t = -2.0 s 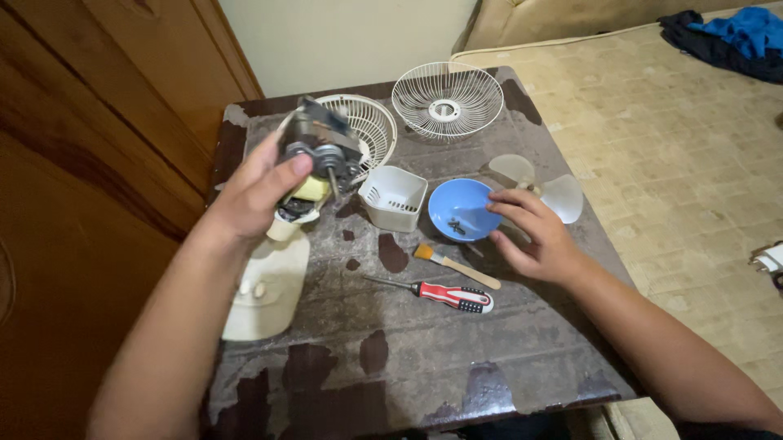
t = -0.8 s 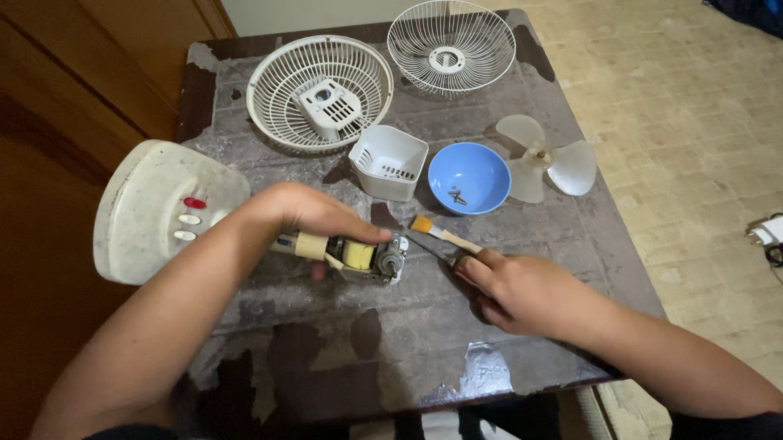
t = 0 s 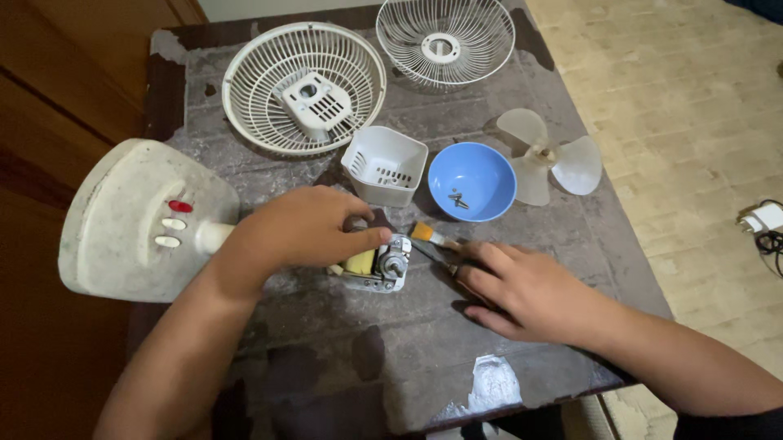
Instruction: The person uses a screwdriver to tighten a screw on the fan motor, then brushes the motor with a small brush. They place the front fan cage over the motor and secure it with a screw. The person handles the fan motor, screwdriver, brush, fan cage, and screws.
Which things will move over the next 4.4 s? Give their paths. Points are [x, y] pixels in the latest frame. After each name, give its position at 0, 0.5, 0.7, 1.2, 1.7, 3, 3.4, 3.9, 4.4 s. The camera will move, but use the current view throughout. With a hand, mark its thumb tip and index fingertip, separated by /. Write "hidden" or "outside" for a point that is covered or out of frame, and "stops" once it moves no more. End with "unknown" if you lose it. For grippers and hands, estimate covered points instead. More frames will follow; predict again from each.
cream fan stand with exposed motor: [215, 237] [211, 236] [205, 238] [211, 230] [207, 224] [207, 226] [213, 220] [210, 226] [207, 230]
screwdriver with stars-and-stripes handle: [455, 271] [439, 257] [425, 249] [464, 281] stops
small wooden-handled brush: [450, 244] [445, 240] [445, 240] hidden hidden hidden hidden hidden [487, 261]
left hand: [391, 240]/[370, 230] [387, 267]/[369, 222] [374, 279]/[368, 248] [380, 212]/[359, 214] [374, 207]/[369, 216] [367, 222]/[371, 227] [366, 199]/[360, 202] [365, 199]/[361, 196] [370, 196]/[351, 192]
right hand: [471, 314]/[461, 277] [457, 322]/[442, 275] [444, 329]/[426, 281] [408, 281]/[413, 191] [398, 267]/[392, 202] [405, 276]/[397, 197] [425, 270]/[411, 196] [423, 255]/[415, 215] [404, 128]/[405, 83]

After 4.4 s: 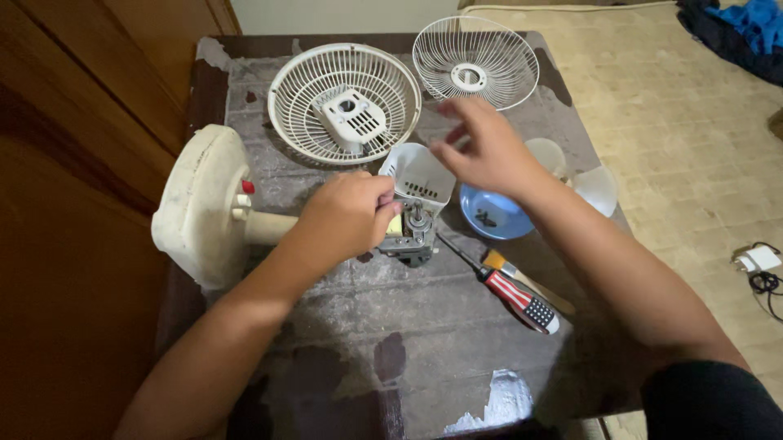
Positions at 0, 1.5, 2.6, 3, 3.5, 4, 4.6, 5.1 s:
cream plastic fan cage with mounting plate: [345, 106] [345, 106] [343, 106] [338, 64] [379, 86] [375, 121] [402, 166] [435, 229]
white vented motor cover: [417, 175] [445, 146] [469, 131] stops
left hand: [402, 209]/[384, 203] [417, 258]/[390, 196] [402, 257]/[393, 193] [357, 178]/[347, 184] [379, 242]/[353, 156] [304, 209]/[343, 160] [279, 157]/[341, 166] [315, 170]/[359, 179]
right hand: [435, 147]/[440, 107] [470, 128]/[467, 119] [398, 160]/[372, 140] [414, 115]/[400, 99] [405, 184]/[392, 155] [365, 273]/[339, 212] [509, 173]/[498, 88] [539, 305]/[593, 172]

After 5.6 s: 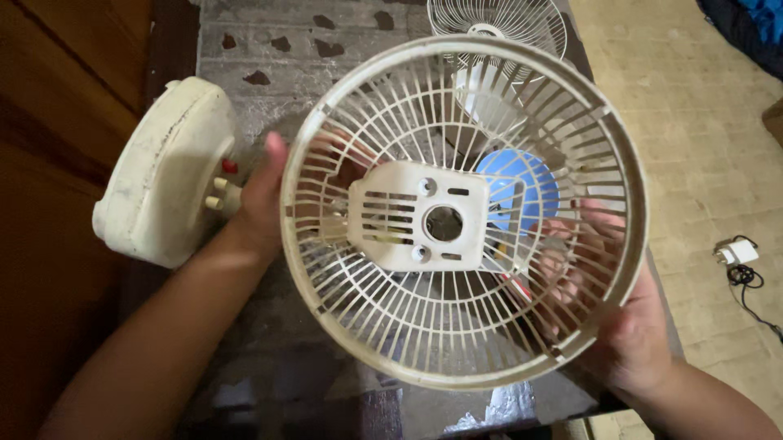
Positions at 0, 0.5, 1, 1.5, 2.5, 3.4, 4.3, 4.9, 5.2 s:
cream fan stand with exposed motor: [232, 198] [232, 198] [232, 198] [232, 198] [241, 207] [253, 203] [247, 206] stops
cream plastic fan cage with mounting plate: [458, 216] [455, 240] [438, 251] [431, 248] [436, 233] [423, 231] stops
screwdriver with stars-and-stripes handle: [519, 291] hidden hidden hidden hidden [532, 284] [692, 209] [625, 159] [619, 162]
left hand: [273, 135]/[357, 161] [317, 166]/[364, 159] [331, 182]/[368, 140] [334, 201]/[373, 141] [401, 283]/[414, 178] [413, 277]/[427, 170] [405, 271]/[436, 185] [411, 273]/[436, 184] [413, 272]/[435, 187]
right hand: [629, 322]/[590, 204] [594, 322]/[570, 223] [571, 309]/[542, 224] [534, 287]/[520, 225] [525, 267]/[489, 220] [528, 316]/[529, 271] [690, 226]/[699, 188] [659, 155]/[664, 140] [649, 153]/[659, 139]

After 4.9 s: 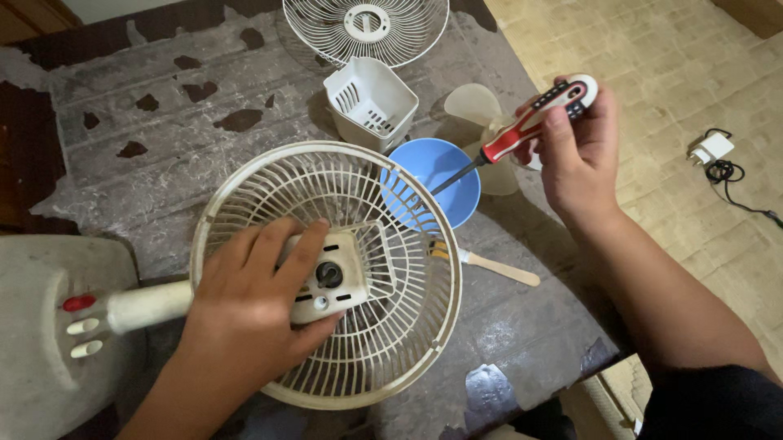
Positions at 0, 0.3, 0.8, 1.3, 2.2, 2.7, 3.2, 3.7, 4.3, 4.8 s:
screwdriver with stars-and-stripes handle: [514, 134] [509, 138] [506, 143] [508, 140] [508, 142] [522, 134] [604, 113] [522, 136] [487, 139] [491, 151]
small metal screw: hidden hidden hidden hidden hidden hidden [455, 174] [387, 241] [328, 264] [320, 265]
left hand: [335, 320]/[324, 227] [337, 318]/[325, 229] [336, 318]/[323, 228] [334, 317]/[322, 228] [337, 318]/[324, 229] [338, 320]/[326, 225] [337, 319]/[340, 238] [354, 323]/[322, 239] [318, 287]/[308, 272] [313, 286]/[301, 274]
right hand: [556, 111]/[559, 93] [548, 111]/[554, 92] [546, 115]/[552, 92] [551, 114]/[554, 99] [543, 118]/[553, 101] [569, 107]/[570, 99] [701, 89]/[665, 90] [618, 89]/[573, 97] [581, 93]/[535, 89] [586, 115]/[546, 100]

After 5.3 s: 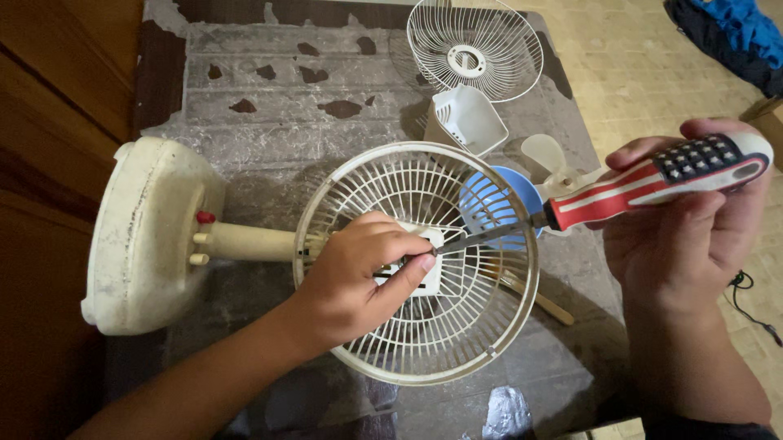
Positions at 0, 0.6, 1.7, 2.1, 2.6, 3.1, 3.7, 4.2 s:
cream plastic fan cage with mounting plate: [416, 263] [418, 258] [421, 262] [419, 264] [412, 261] [413, 258] [415, 258] [440, 282]
screwdriver with stars-and-stripes handle: [614, 197] [589, 157] [524, 169] [476, 187] [442, 190] [445, 173] [418, 204] [430, 158]
small metal screw: [431, 252] [408, 228] hidden hidden hidden hidden hidden hidden
left hand: [430, 267]/[427, 250] [418, 286]/[412, 199] [398, 304]/[396, 236] [399, 301]/[399, 229] [400, 299]/[401, 212] [400, 295]/[404, 214] [399, 309]/[411, 227] [513, 199]/[476, 110]
right hand: [707, 191]/[695, 140] [603, 164]/[658, 90] [500, 200]/[574, 93] [454, 221]/[501, 117] [409, 256]/[421, 153] [454, 217]/[431, 86] [415, 249]/[410, 169] [426, 201]/[426, 101]

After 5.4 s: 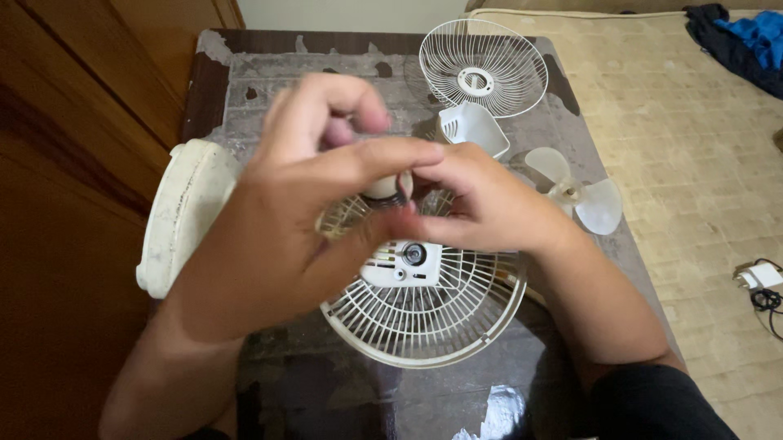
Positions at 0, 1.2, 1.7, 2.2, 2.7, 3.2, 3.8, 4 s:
screwdriver with stars-and-stripes handle: [391, 192] [405, 188] [408, 187] [411, 181] [388, 171] [395, 191] [410, 209] [391, 194]
left hand: [398, 200]/[424, 150] [410, 193]/[436, 152] [434, 199]/[442, 143] [426, 214]/[425, 138] [401, 203]/[430, 163] [394, 199]/[435, 165] [398, 223]/[437, 188] [418, 213]/[432, 163]
right hand: [399, 224]/[391, 192] [409, 222]/[381, 186] [418, 227]/[389, 154] [415, 224]/[385, 166] [414, 223]/[380, 173] [413, 226]/[381, 195] [407, 234]/[379, 201] [411, 225]/[372, 177]

